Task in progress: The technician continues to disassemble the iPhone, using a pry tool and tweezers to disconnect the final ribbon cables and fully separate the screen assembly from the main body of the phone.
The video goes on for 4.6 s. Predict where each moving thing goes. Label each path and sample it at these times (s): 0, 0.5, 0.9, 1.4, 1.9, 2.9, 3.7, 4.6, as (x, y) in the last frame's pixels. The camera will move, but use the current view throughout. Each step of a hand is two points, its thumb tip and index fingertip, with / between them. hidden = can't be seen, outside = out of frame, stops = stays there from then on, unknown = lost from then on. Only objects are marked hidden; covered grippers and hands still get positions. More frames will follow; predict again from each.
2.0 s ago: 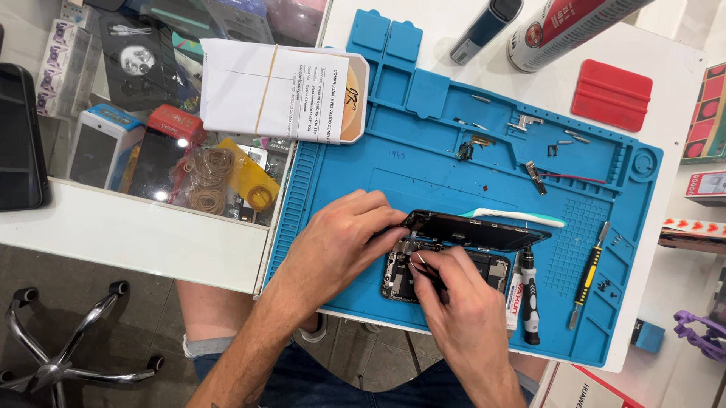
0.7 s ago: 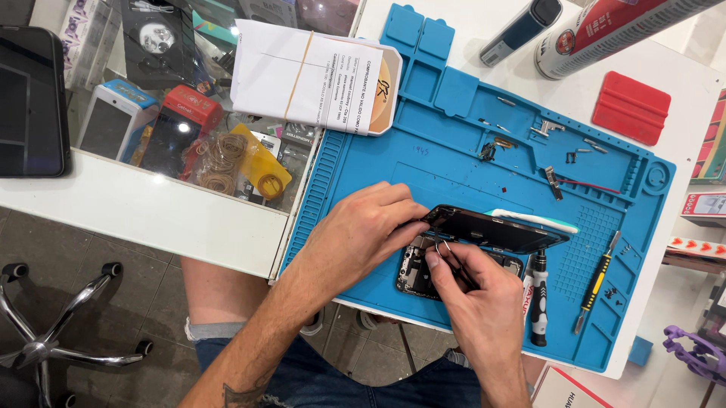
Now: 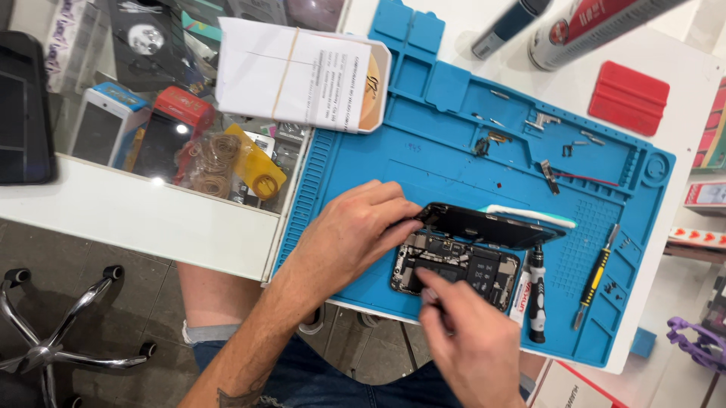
black curved tweezers: (444, 316) (448, 309) (452, 278) (459, 276) (472, 276) (481, 289) (491, 312) hidden
right hand: (428, 300)/(418, 271) (445, 293)/(430, 267) (432, 271)/(426, 243) (433, 264)/(414, 243) (445, 259)/(425, 242) (463, 277)/(457, 267) (476, 283)/(471, 253) (437, 267)/(439, 259)

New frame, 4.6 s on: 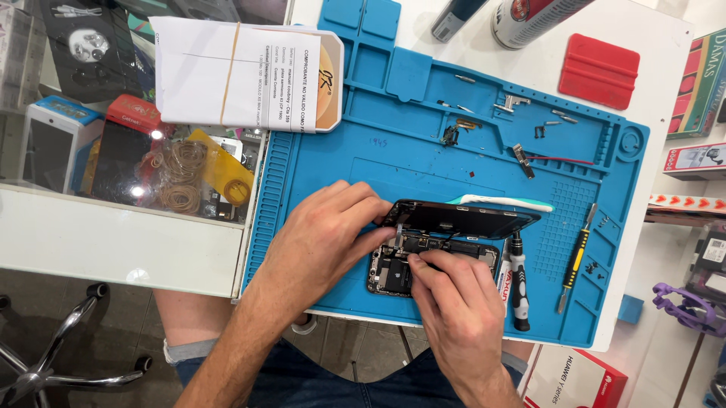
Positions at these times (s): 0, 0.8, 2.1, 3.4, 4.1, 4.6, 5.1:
iPhone screen assembly: (461, 221) (461, 221) (476, 215) (461, 201) stops
black curved tweezers: hidden (438, 290) (560, 242) (472, 288) stops
left hand: (394, 231)/(382, 221) (395, 226)/(382, 222) (417, 206)/(424, 203) (402, 199)/(395, 189) stops
right hand: (413, 267)/(414, 259) (415, 265)/(417, 261) (514, 213)/(516, 199) (449, 273)/(446, 282) stops

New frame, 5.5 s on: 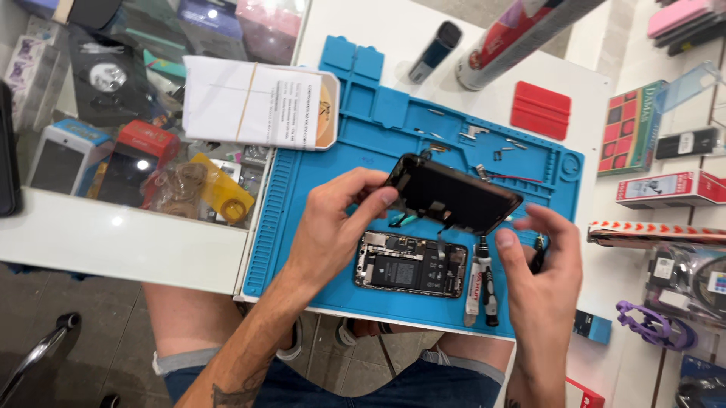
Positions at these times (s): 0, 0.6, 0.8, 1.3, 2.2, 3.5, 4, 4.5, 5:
iPhone screen assembly: (451, 195) (394, 311) (426, 365) outside (436, 391) (441, 395) (437, 394) (434, 388) (437, 372)
black curved tweezers: (538, 254) (536, 353) (535, 400) (509, 407) (516, 391) outside (515, 399) (508, 394) outside
left hand: (390, 192)/(394, 195) (389, 289)/(409, 251) (425, 348)/(440, 290) outside/(425, 382) (433, 398)/(434, 370) outside/(446, 402) (447, 406)/outside (437, 397)/(446, 402) (462, 388)/(479, 361)
right hand: (504, 231)/(528, 210) (433, 356)/(431, 333) (468, 372)/(502, 333) (442, 372)/(447, 350) (465, 371)/(462, 349) (463, 389)/(463, 370) (470, 385)/(457, 372) (465, 380)/(461, 356) (458, 388)/(478, 364)

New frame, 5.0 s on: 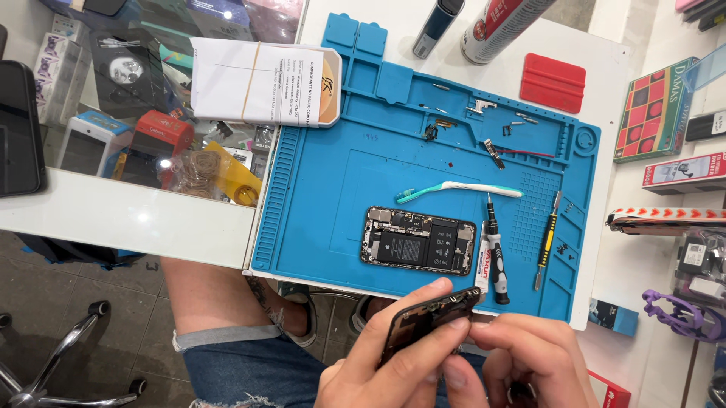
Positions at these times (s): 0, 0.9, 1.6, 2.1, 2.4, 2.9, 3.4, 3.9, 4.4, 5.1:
iPhone screen assembly: (425, 329) (412, 334) (404, 335) (291, 252) (299, 232) (316, 219) (335, 211) (323, 212) stops
black curved tweezers: (521, 392) (539, 360) (538, 351) (480, 288) hidden hidden hidden hidden hidden hidden
left hand: (450, 343)/(469, 317) (424, 338)/(442, 311) (413, 326)/(434, 305) (286, 226)/(245, 164) (301, 213)/(273, 160) (347, 206)/(294, 150) (361, 204)/(310, 152) (380, 207)/(403, 176) (379, 215)/(407, 185) (393, 228)/(393, 193)
right hand: (454, 353)/(474, 329) (487, 333)/(474, 314) (494, 335)/(481, 281) (441, 283)/(449, 244) (430, 279)/(437, 218) (406, 269)/(445, 221) (394, 258)/(438, 216) (421, 233)/(434, 203) (419, 233)/(436, 202) (438, 226)/(411, 191)

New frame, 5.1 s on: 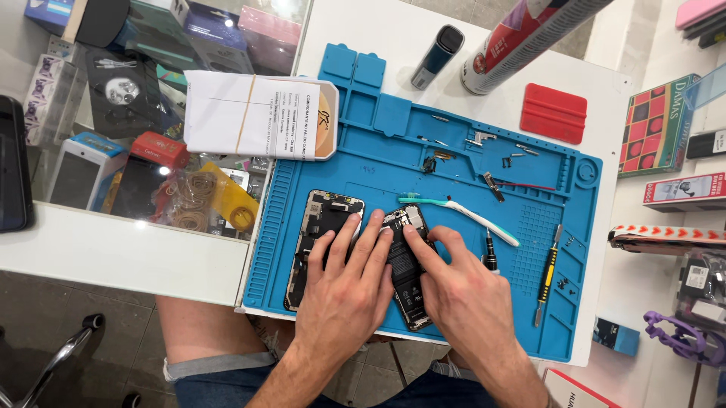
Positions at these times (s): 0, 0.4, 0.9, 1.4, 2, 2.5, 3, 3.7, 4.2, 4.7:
black curved tweezers: hidden hidden hidden hidden hidden hidden hidden hidden (437, 319) (460, 319)
left hand: (389, 266)/(390, 230) (388, 266)/(389, 230) (386, 267)/(387, 231) (386, 266)/(387, 230) (387, 267)/(386, 230) (386, 267)/(386, 230) (385, 267)/(387, 229) (388, 267)/(384, 242) (405, 298)/(384, 255) (414, 328)/(382, 267)
right hand: (436, 263)/(409, 228) (440, 264)/(411, 221) (439, 265)/(406, 225) (440, 265)/(409, 227) (438, 261)/(408, 225) (439, 260)/(410, 227) (439, 258)/(410, 223) (450, 288)/(455, 257) (426, 314)/(430, 269) (444, 315)/(454, 277)

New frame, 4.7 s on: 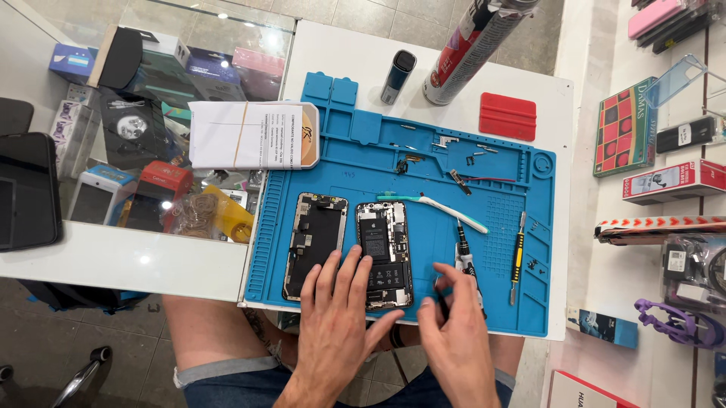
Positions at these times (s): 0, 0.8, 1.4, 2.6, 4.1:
black curved tweezers: (442, 301) (441, 287) (443, 279) (427, 280) (432, 282)
left hand: (402, 312)/(368, 258) (380, 304)/(364, 267) (367, 289)/(371, 271) (359, 288)/(370, 275) (361, 289)/(371, 277)
right hand: (428, 299)/(435, 266) (429, 279)/(437, 259) (427, 269)/(428, 258) (408, 268)/(408, 274) (411, 270)/(410, 273)

